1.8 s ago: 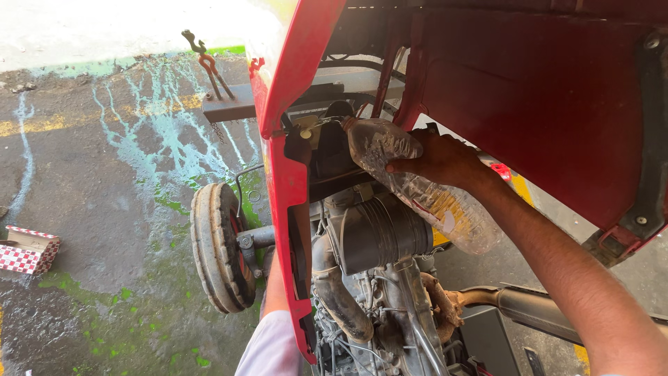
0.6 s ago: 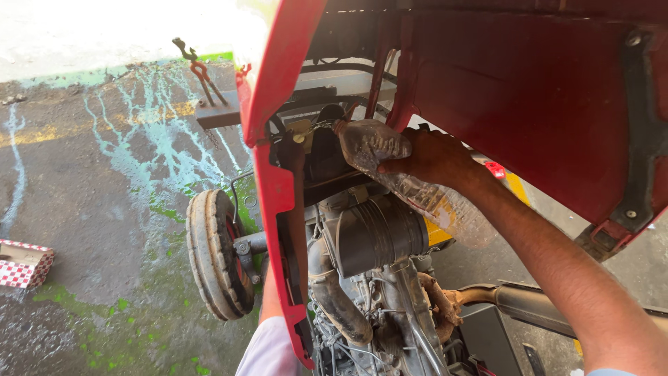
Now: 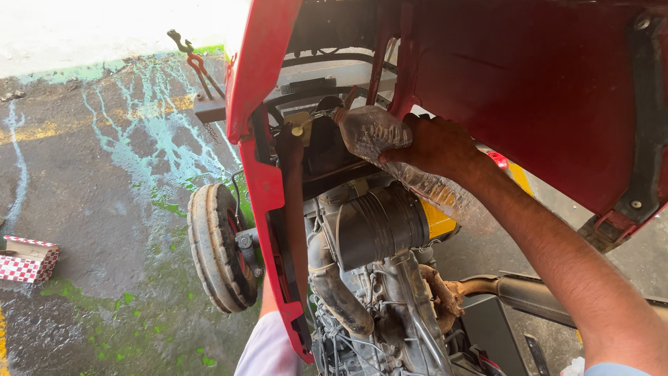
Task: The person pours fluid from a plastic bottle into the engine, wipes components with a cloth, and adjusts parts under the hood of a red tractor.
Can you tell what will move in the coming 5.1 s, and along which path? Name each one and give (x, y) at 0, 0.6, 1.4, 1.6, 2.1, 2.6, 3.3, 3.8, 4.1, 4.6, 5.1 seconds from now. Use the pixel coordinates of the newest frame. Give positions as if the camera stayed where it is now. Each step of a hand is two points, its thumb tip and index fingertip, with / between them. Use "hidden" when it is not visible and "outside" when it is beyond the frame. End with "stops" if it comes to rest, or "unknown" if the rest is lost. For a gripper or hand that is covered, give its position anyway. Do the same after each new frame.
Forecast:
clear plastic bottle: (412, 172) (411, 171) (404, 173) (398, 170) (402, 174) (401, 172) (396, 167) (405, 158) (410, 154) (413, 146) (415, 134)
left hand: (292, 131)/(289, 118) (300, 136)/(301, 119) (298, 138)/(300, 122) (298, 137)/(297, 123) (299, 139)/(297, 122) (297, 136)/(293, 125) (295, 157)/(289, 146) stops
right hand: (383, 163)/(410, 134) (384, 163)/(402, 130) (369, 165)/(387, 143) (366, 162)/(392, 142) (368, 165)/(390, 143) (368, 167)/(392, 138) (363, 163)/(394, 132) (366, 160)/(394, 124) (366, 159)/(393, 121) (366, 159)/(388, 118) (365, 153)/(382, 115)

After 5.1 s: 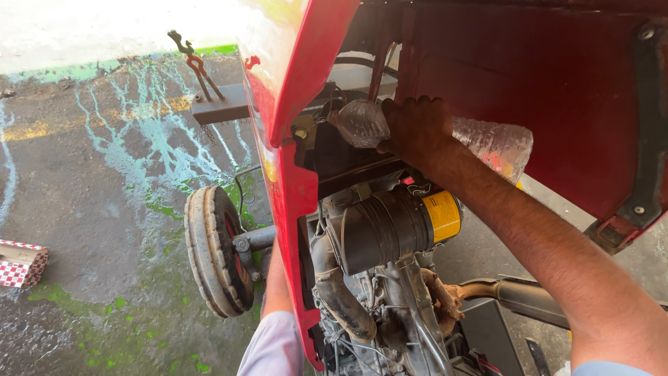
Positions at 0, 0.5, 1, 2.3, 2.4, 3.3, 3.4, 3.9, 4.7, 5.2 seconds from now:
clear plastic bottle: (430, 137) (423, 125) (424, 119) outside outside outside outside outside hidden hidden
grey-green cloth rag: (392, 329) (392, 329) (392, 329) (392, 329) (392, 329) hidden hidden hidden hidden (413, 315)
left hand: (302, 157)/(297, 146) (301, 157)/(296, 146) (302, 158)/(297, 147) (401, 333)/(409, 320) (407, 353)/(414, 344) outside outside outside outside (410, 326)/(408, 316)
right hand: (380, 155)/(397, 117) (371, 145)/(379, 105) (376, 123)/(378, 112) outside outside outside outside outside outside outside

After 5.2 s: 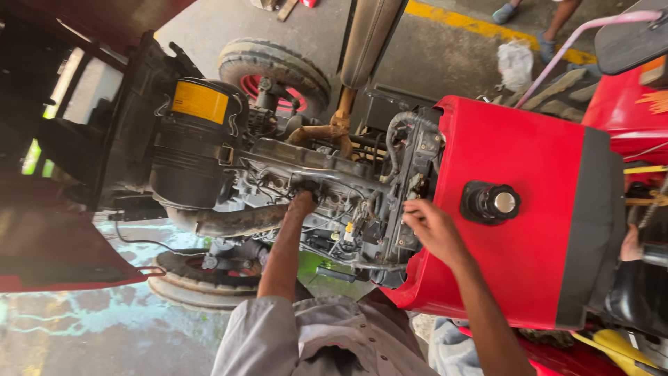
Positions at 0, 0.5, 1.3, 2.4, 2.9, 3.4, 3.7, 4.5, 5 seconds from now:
grey-green cloth rag: (307, 189) (332, 180) (323, 177) (285, 210) (276, 212) (309, 173) (288, 189) (380, 178) (374, 159)
left hand: (319, 195)/(315, 190) (337, 203)/(336, 194) (332, 211)/(331, 187) (268, 207)/(287, 197) (232, 209)/(242, 181) (310, 209)/(311, 177) (257, 186)/(270, 161) (361, 168)/(368, 170) (407, 190)/(407, 166)
right hand: (407, 215)/(407, 204) (337, 184)/(332, 179) (319, 194)/(315, 164) (297, 237)/(283, 214) (293, 253)/(279, 233) (319, 181)/(312, 159) (294, 242)/(283, 222) (419, 168)/(415, 156) (424, 188)/(410, 180)

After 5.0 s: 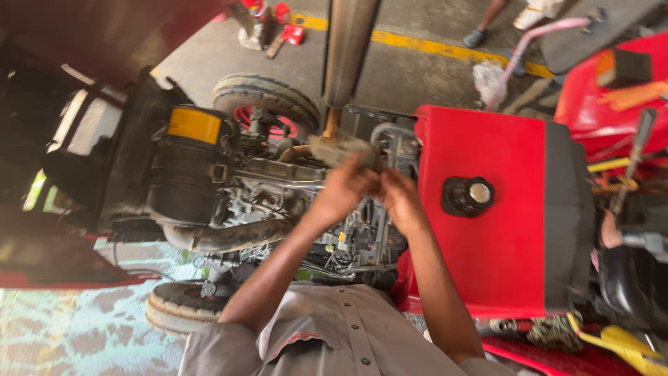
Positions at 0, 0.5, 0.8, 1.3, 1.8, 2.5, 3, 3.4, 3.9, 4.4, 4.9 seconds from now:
grey-green cloth rag: (344, 154) (391, 192) (368, 202) (322, 192) (393, 169) hidden hidden hidden (299, 368) (296, 355) (193, 324)
left hand: (371, 176)/(370, 155) (337, 208)/(336, 201) (309, 189)/(303, 179) (321, 189)/(329, 181) (295, 194)/(300, 187) (604, 254)/(629, 245) outside outside (316, 364)/(321, 352) (280, 370)/(272, 348) (175, 319)/(174, 307)
right hand: (389, 175)/(378, 170) (405, 164)/(389, 157) (382, 190)/(350, 183) (318, 208)/(313, 188) (403, 146)/(403, 141) outside outside unknown

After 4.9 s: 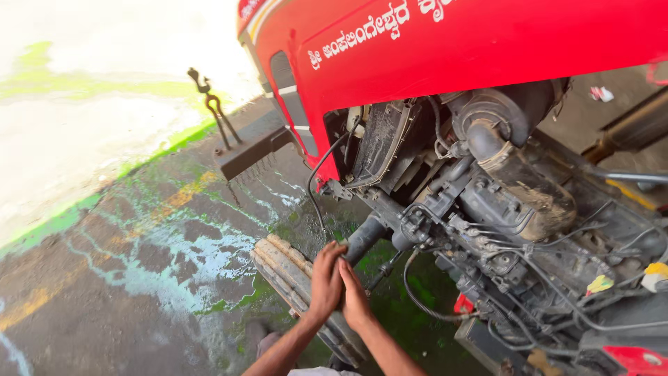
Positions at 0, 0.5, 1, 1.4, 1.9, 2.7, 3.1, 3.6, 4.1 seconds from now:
grey-green cloth rag: (341, 284) (301, 175) (317, 183) (329, 190) (315, 158) (319, 206) (320, 204) stops
thin black rubber hose: (310, 186) (312, 153) (331, 197) (345, 181) (321, 137) (337, 204) (342, 203) (342, 190) (343, 186)
left hand: (340, 261)/(342, 249) (300, 160)/(304, 156) (323, 189)/(320, 191) (337, 181)/(335, 183) (318, 143)/(323, 151) (323, 196)/(329, 190) (324, 196)/(330, 188) stops
right hand: (349, 268)/(337, 259) (308, 210)/(306, 207) (330, 213)/(326, 217) (341, 182)/(348, 184) (351, 129)/(356, 128) (321, 211)/(325, 212) (330, 205)/(334, 205) (332, 186)/(336, 184) (330, 183)/(334, 183)

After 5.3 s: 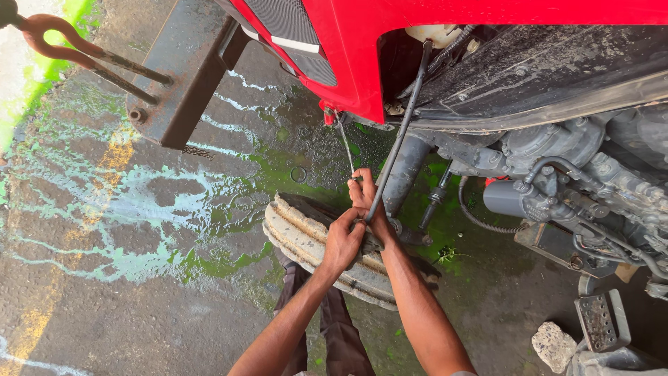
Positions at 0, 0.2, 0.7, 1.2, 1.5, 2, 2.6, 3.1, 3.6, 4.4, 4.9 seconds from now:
grey-green cloth rag: (366, 241) (367, 240) (365, 241) (366, 242) (364, 245) (366, 246) (364, 246) (362, 250) (364, 250) (335, 205) (405, 55)
thin black rubber hose: (378, 194) (378, 190) (376, 191) (377, 193) (377, 196) (377, 197) (371, 198) (368, 200) (370, 198) (353, 197) (350, 213)
left hand: (361, 222)/(366, 216) (361, 220)/(364, 213) (371, 217)/(365, 214) (371, 220)/(365, 217) (371, 221)/(365, 218) (371, 220)/(366, 218) (368, 221)/(364, 221) (365, 223)/(360, 227) (367, 224)/(362, 226) (331, 200)/(325, 174) (400, 56)/(402, 31)
right hand: (350, 182)/(354, 177) (349, 181)/(353, 177) (350, 187)/(353, 182) (348, 188)/(352, 184) (348, 190)/(351, 185) (362, 184)/(367, 180) (377, 190)/(382, 188) (372, 194)/(377, 191) (349, 201)/(354, 197) (341, 204)/(343, 203) (379, 156)/(383, 142)

